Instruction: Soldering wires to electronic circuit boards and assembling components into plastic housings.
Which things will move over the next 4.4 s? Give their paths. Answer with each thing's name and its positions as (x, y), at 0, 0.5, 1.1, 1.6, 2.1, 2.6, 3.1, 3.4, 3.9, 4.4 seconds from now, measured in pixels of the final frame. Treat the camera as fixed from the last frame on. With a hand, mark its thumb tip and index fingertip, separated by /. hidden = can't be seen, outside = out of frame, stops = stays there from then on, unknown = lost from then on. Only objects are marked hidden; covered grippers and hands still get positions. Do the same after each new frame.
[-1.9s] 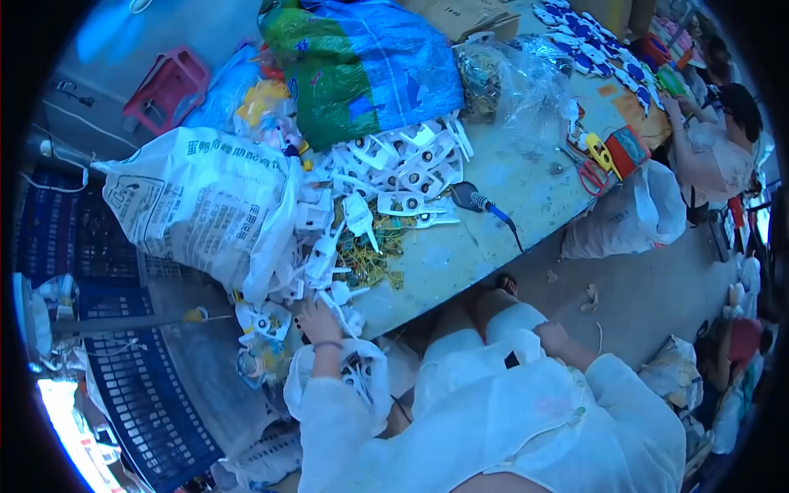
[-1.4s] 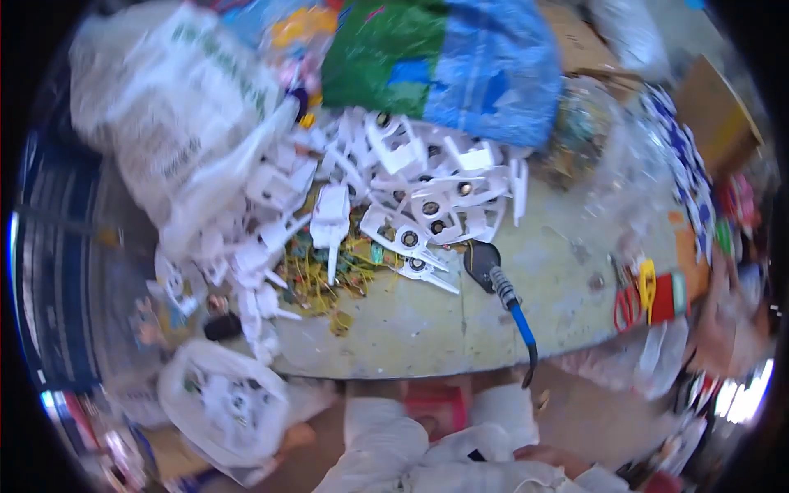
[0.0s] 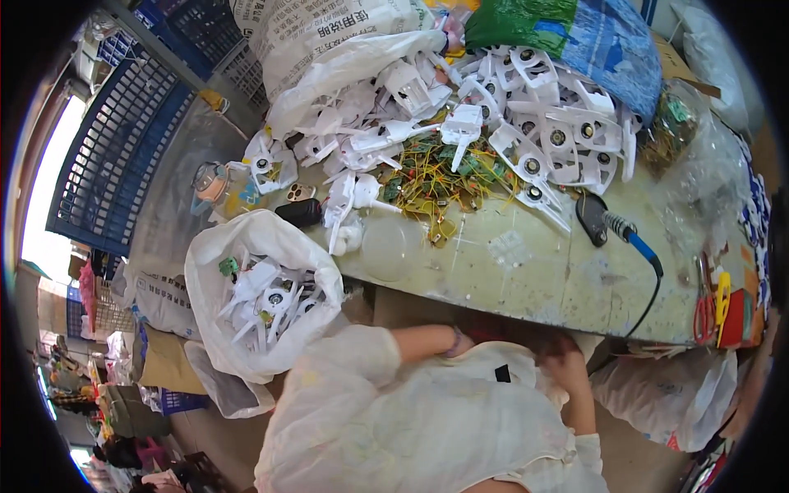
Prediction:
white plastic back housing with red wires: (380, 138) (390, 131) (462, 264) (465, 266) (525, 261) (549, 276) (475, 258) (467, 256) (472, 241) (472, 241)
clear plastic bowl: (388, 246) (388, 246) (388, 246) (387, 244) (385, 242) (523, 274) (516, 263) stops
green circuit board with yellow wires: hidden hidden hidden hidden (439, 234) (439, 234) (439, 234) (439, 234) (428, 240) (399, 224)
right hand: (547, 356)/(552, 339) (549, 366)/(559, 346) (500, 323)/(514, 281) (482, 300)/(491, 272) (520, 298)/(535, 259) (531, 326)/(563, 273) (515, 294)/(516, 272) (509, 298)/(511, 281) (504, 299)/(511, 272) (499, 271)/(500, 254)

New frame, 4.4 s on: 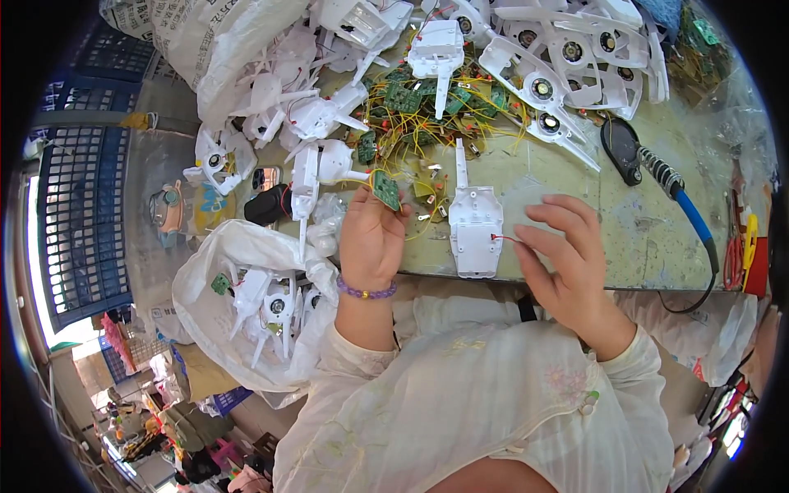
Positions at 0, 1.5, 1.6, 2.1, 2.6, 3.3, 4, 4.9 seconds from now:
green circuit board with yellow wires: (387, 190) (565, 204) (574, 205) (541, 225) (541, 227) (542, 224) stops
blue-handled soldering iron: (689, 211) (689, 211) (689, 211) (689, 211) (689, 211) (689, 211) (718, 257) (597, 327)
left hand: (377, 189)/(379, 178) (525, 219)/(522, 205) (515, 235)/(519, 219) (518, 242)/(519, 235) (517, 247)/(517, 240) (513, 254)/(522, 248) (518, 241)/(529, 235) (520, 242)/(527, 234)
right hand: (524, 242)/(525, 228) (574, 230)/(585, 196) (585, 221)/(595, 196) (559, 235)/(563, 208) (544, 253)/(547, 240) (551, 233)/(561, 207) (725, 277)/(728, 268) (595, 358)/(610, 344)

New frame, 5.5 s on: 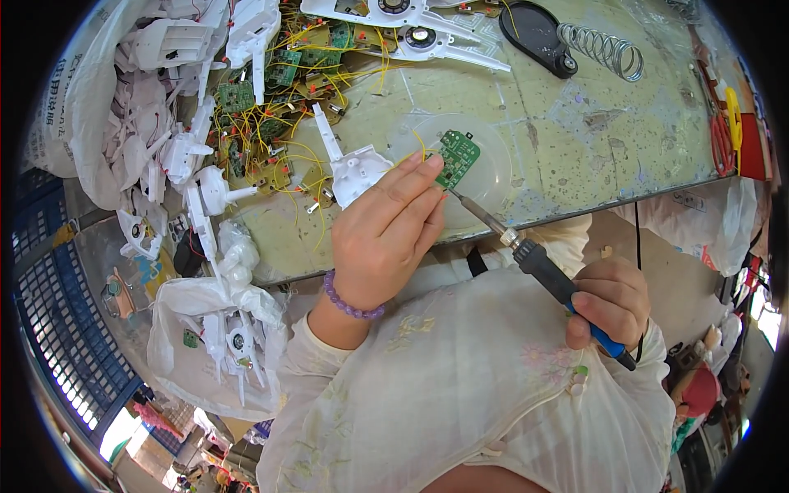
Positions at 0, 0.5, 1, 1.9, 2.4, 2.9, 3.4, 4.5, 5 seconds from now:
green circuit board with yellow wires: hidden hidden (449, 157) (429, 161) (431, 160) stops
blue-handled soldering iron: (555, 280) (551, 282) (587, 267) (571, 275) (553, 278) (550, 282) (632, 272) (737, 144) (736, 143)
right hand: (564, 313)/(577, 299) (565, 317)/(573, 303) (592, 308)/(611, 291) (578, 307)/(597, 292) (564, 309)/(578, 297) (565, 315)/(576, 302) (645, 355)/(670, 313) (722, 119)/(719, 125) (567, 140)/(575, 130)

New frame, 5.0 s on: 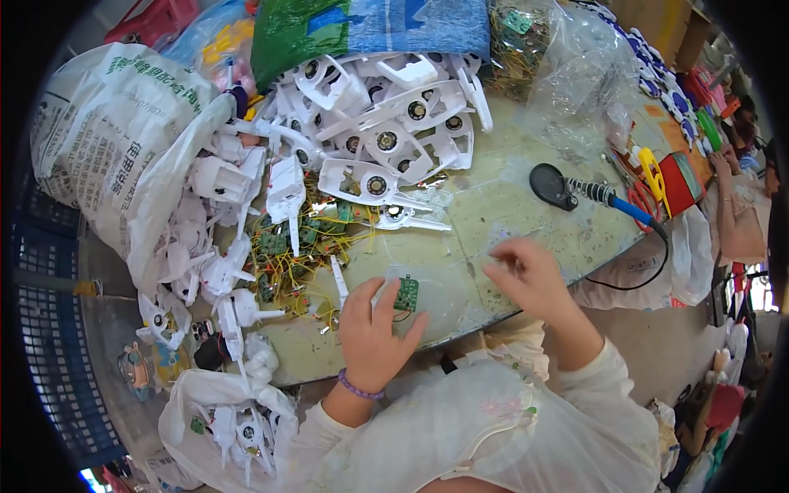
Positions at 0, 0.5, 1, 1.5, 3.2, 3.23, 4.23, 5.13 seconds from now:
white plastic back housing with red wires: (345, 296) (345, 296) (345, 296) (345, 296) (345, 296) (345, 296) (345, 296) (365, 309)
green circuit board with yellow wires: (404, 293) (403, 299) (395, 305) (365, 311) (417, 318) (417, 316) (405, 307) (387, 333)
white plastic front housing with speaker: (476, 99) (470, 98) (448, 166) (439, 240) (458, 327) stops
left hand: (415, 311)/(401, 285) (410, 312)/(392, 278) (399, 321)/(381, 279) (373, 327)/(334, 286) (417, 340)/(383, 284) (408, 334)/(381, 285) (409, 330)/(397, 332) (372, 341)/(374, 330)
right hand: (494, 265)/(500, 256) (479, 130)/(486, 122) (488, 205)/(485, 190) (493, 197)/(485, 200) (424, 308)/(422, 299) (424, 307)/(423, 297) (410, 293)/(410, 288) (413, 336)/(401, 306)

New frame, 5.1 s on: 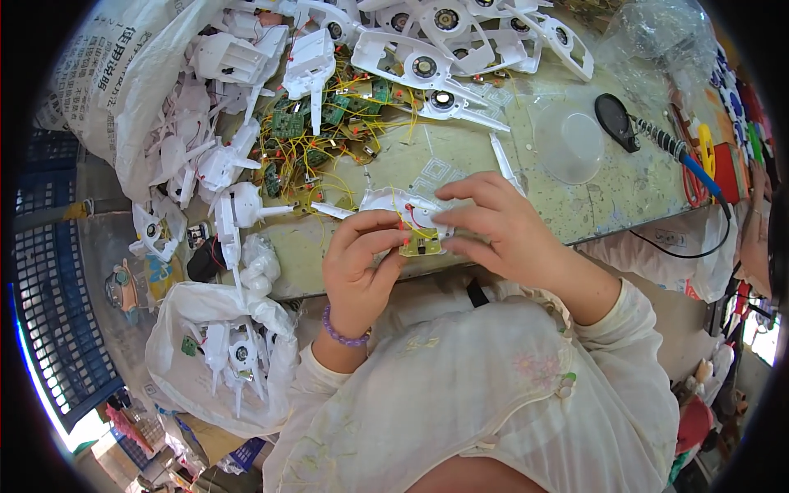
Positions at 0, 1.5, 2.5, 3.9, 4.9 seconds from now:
blue-handled soldering iron: (697, 170) (697, 170) (738, 249) (589, 261) (598, 271)
white plastic front housing with speaker: (509, 176) (507, 222) (514, 222) stops
left hand: (401, 251)/(407, 236) (470, 233)/(467, 224) (494, 238)/(497, 233) (487, 233)/(490, 225) (487, 229)/(492, 222)
right hand: (452, 251)/(445, 210) (523, 224)/(525, 201) (743, 268)/(746, 264) (590, 305)/(602, 288) (604, 321)/(611, 300)

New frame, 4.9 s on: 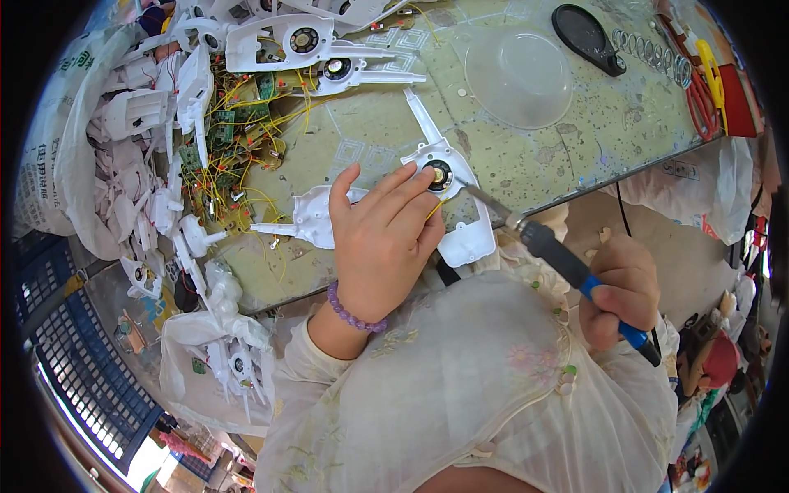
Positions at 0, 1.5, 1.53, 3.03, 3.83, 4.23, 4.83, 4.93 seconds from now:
white plastic back housing with red wires: (317, 217) (317, 217) (317, 217) (317, 217) (317, 217) (317, 217) (317, 217) (346, 238)
blue-handled soldering iron: (565, 261) (564, 237) (564, 237) (551, 239) (680, 215) (757, 187) (710, 96) (710, 96)
left hand: (427, 207)/(429, 199) (430, 200)/(431, 199) (431, 199)/(431, 199) (432, 199)/(431, 196) (434, 197)/(435, 193) (428, 200)/(429, 195) (331, 220)/(326, 208) (356, 227)/(356, 215)
right hand: (583, 318)/(591, 291) (587, 292)/(597, 261) (585, 293)/(596, 261) (573, 285)/(579, 262) (700, 291)/(708, 254) (767, 210)/(764, 194) (508, 217)/(521, 191) (488, 214)/(505, 185)

